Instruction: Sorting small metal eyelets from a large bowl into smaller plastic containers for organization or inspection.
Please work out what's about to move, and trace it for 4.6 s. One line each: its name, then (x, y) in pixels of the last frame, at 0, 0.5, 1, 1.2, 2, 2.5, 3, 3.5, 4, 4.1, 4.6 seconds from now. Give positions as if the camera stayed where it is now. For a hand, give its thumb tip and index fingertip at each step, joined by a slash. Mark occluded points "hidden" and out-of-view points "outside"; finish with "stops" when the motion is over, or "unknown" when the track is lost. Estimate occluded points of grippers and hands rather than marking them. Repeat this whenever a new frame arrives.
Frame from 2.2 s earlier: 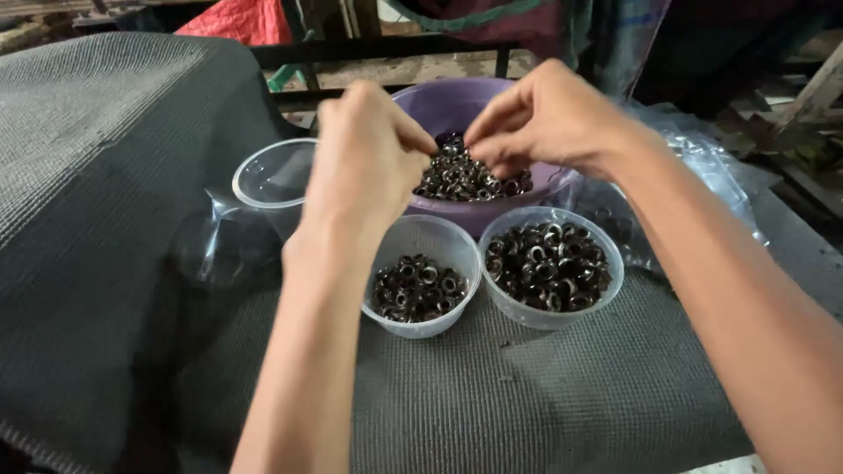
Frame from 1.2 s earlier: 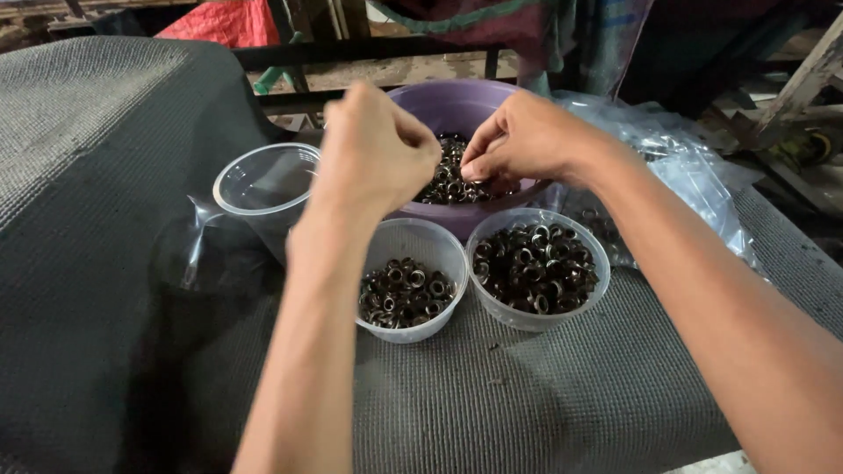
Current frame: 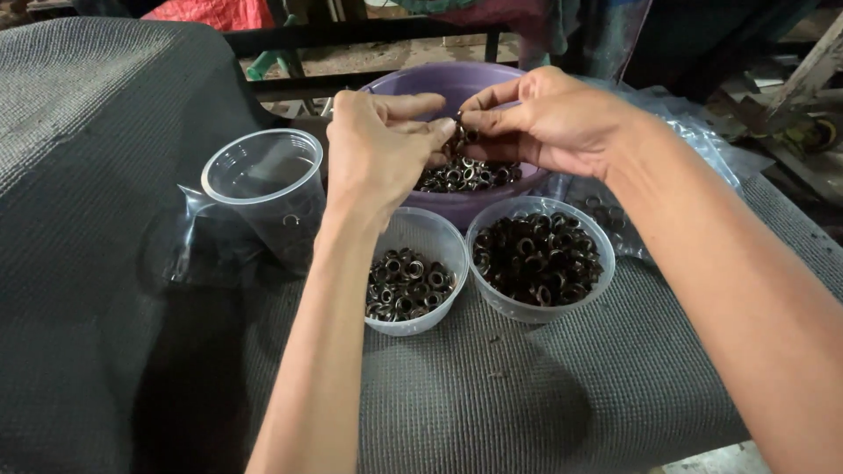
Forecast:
small clump of dark metal eyelets: (461, 133) (471, 123) (464, 113) (458, 116) hidden hidden hidden hidden hidden hidden hidden
small clump of dark metal eyelets: hidden hidden hidden hidden (455, 156) (453, 147) (456, 131) (446, 131) (447, 120) (454, 114) (457, 112)
left hand: (458, 127)/(442, 103) (284, 124)/(292, 110) (435, 111)/(427, 109) (454, 126)/(448, 124) (374, 97)/(382, 80) (269, 139)/(283, 136) (455, 130)/(466, 130) (257, 171)/(271, 173) (422, 91)/(432, 100) (459, 103)/(450, 119) (451, 101)/(453, 97)
right hand: (464, 123)/(460, 115) (476, 117)/(463, 106) (471, 109)/(453, 96) (468, 110)/(456, 98) (446, 170)/(441, 155) (452, 149)/(444, 138) (456, 122)/(450, 109) (450, 131)/(442, 124) (442, 129)/(444, 121) (446, 120)/(450, 121) (466, 126)/(463, 82)

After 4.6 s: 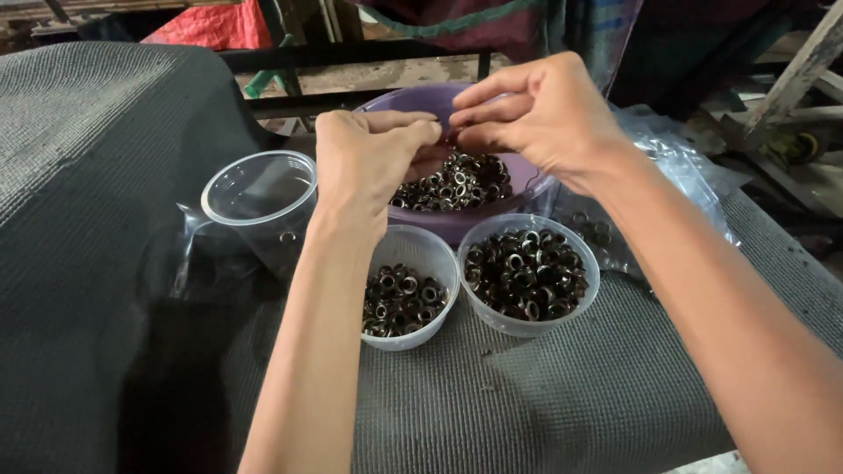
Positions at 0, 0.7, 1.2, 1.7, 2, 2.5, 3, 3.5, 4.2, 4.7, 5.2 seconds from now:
tangled bunch of dark metal eyelets: hidden hidden hidden hidden hidden (461, 138) (457, 130) (454, 136) (447, 144) (465, 148) (491, 174)
left hand: (440, 128)/(442, 124) (435, 146)/(441, 135) (436, 153)/(445, 144) (422, 155)/(424, 152) (417, 179)/(424, 170) (455, 141)/(451, 134) (442, 127)/(444, 127) (448, 136)/(445, 131) (443, 140)/(447, 127) (462, 150)/(467, 131) (508, 198)/(501, 163)
right hand: (455, 151)/(452, 109) (458, 146)/(461, 113) (447, 136)/(443, 118) (463, 174)/(458, 156) (453, 199)/(448, 189) (465, 139)/(456, 128) (468, 132)/(460, 118) (450, 124)/(445, 130) (455, 146)/(449, 131) (465, 142)/(457, 139) (473, 103)/(470, 112)

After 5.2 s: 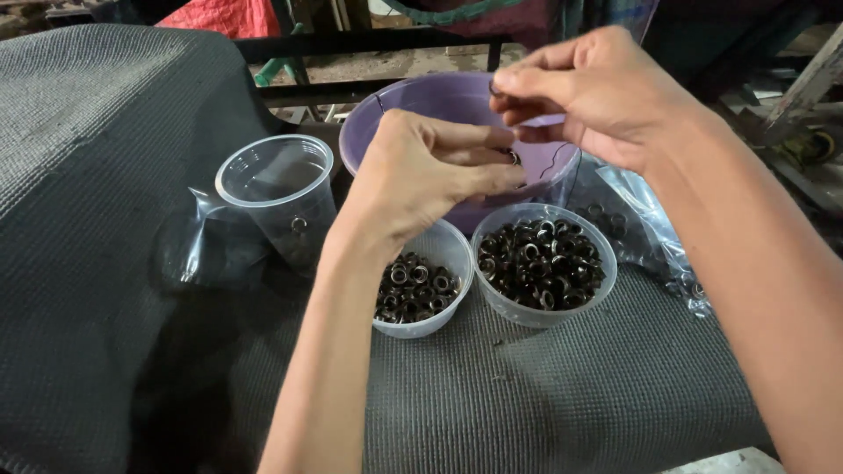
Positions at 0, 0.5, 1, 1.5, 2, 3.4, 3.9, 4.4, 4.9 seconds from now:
tangled bunch of dark metal eyelets: (511, 157) (449, 144) hidden hidden hidden hidden hidden hidden hidden
left hand: (530, 180)/(521, 146) (393, 126)/(417, 117) (432, 163)/(432, 138) (438, 153)/(442, 149) (481, 143)/(468, 132) (485, 116)/(478, 110) (477, 112)/(476, 110) (465, 111)/(464, 110) (465, 124)/(465, 112)
right hand: (493, 85)/(489, 94) (385, 52)/(399, 82) (462, 180)/(452, 174) (462, 156)/(466, 154) (483, 115)/(481, 111) (483, 126)/(479, 111) (489, 131)/(477, 118) (492, 112)/(488, 102) (482, 121)/(482, 110)

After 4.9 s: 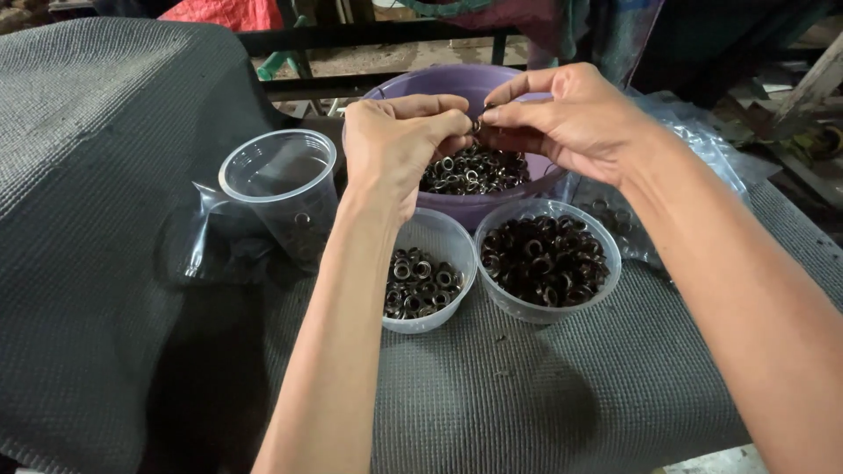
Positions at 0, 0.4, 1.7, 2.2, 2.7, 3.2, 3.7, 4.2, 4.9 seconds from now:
left hand: (468, 121)/(468, 108) (476, 123)/(470, 106) (488, 131)/(469, 105) (474, 128)/(477, 106) (465, 150)/(439, 159) (418, 136)/(432, 120) (414, 162)/(431, 145) (465, 125)/(461, 120) (468, 135)/(454, 125)
right hand: (486, 118)/(485, 106) (482, 116)/(483, 110) (488, 124)/(480, 107) (473, 117)/(470, 137) (382, 57)/(375, 65) (461, 145)/(455, 142) (468, 161)/(459, 164) (475, 137)/(467, 130) (481, 142)/(483, 130)

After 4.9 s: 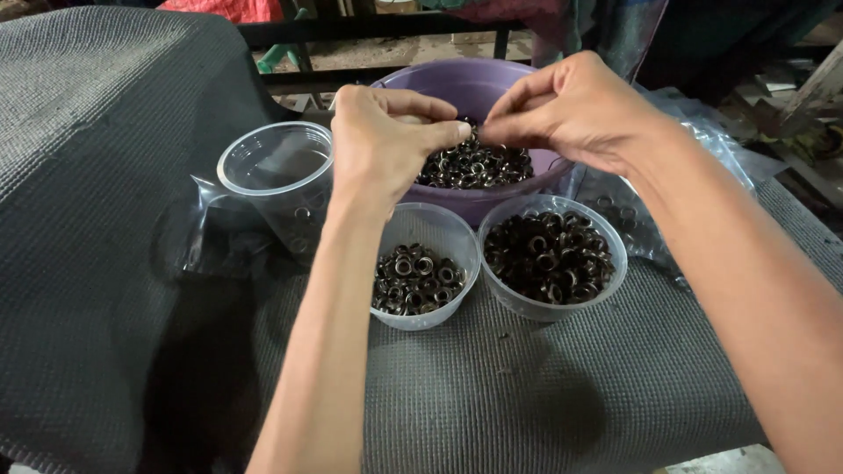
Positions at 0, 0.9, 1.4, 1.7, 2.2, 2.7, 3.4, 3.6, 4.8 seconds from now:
tangled bunch of dark metal eyelets: hidden hidden (489, 114) (483, 116) (479, 127) (474, 125) (456, 106) (461, 102) (477, 98)
left hand: (472, 130)/(457, 120) (422, 165)/(418, 126) (463, 136)/(460, 133) (430, 125)/(429, 138) (481, 133)/(471, 119) (467, 116)/(469, 121) (461, 106)/(455, 95) (464, 102)/(459, 95) (480, 101)/(470, 88)
right hand: (485, 138)/(487, 125) (461, 165)/(457, 157) (486, 109)/(483, 109) (488, 107)/(487, 109) (476, 137)/(469, 130) (472, 135)/(467, 126) (479, 162)/(467, 151) (474, 104)/(460, 103) (477, 113)/(476, 91)

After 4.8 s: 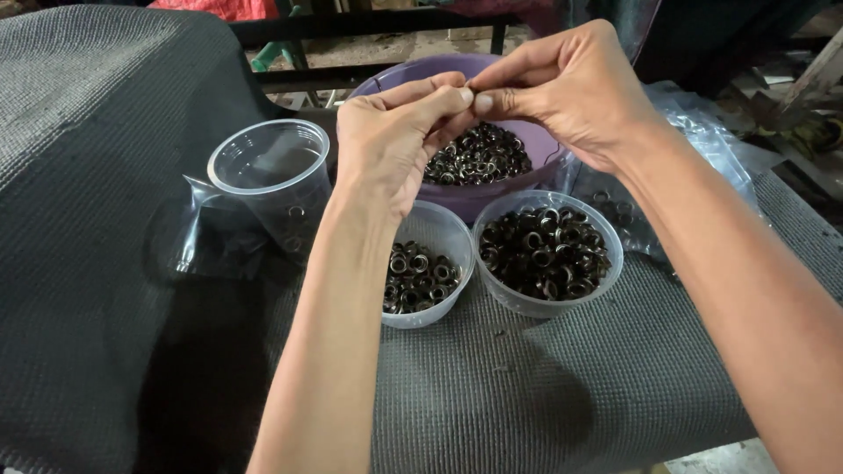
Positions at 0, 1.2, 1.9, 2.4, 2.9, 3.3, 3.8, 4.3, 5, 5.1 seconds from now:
small clump of dark metal eyelets: hidden hidden (474, 103) (477, 105) (473, 106) (480, 97) (468, 103) (457, 109) (461, 111) (463, 125)
left hand: (473, 95)/(463, 83) (414, 152)/(434, 129) (475, 118)/(465, 100) (462, 112)/(466, 98) (468, 111)/(459, 99) (484, 108)/(475, 103) (456, 146)/(456, 142) (441, 110)/(458, 117) (460, 122)/(454, 93) (451, 127)/(463, 138)
right hand: (470, 107)/(469, 85) (498, 159)/(489, 143) (476, 118)/(472, 110) (480, 114)/(479, 112) (487, 99)/(482, 97) (484, 103)/(475, 95) (454, 57)/(451, 58) (396, 25)/(368, 4) (483, 73)/(478, 75) (425, 40)/(431, 41)

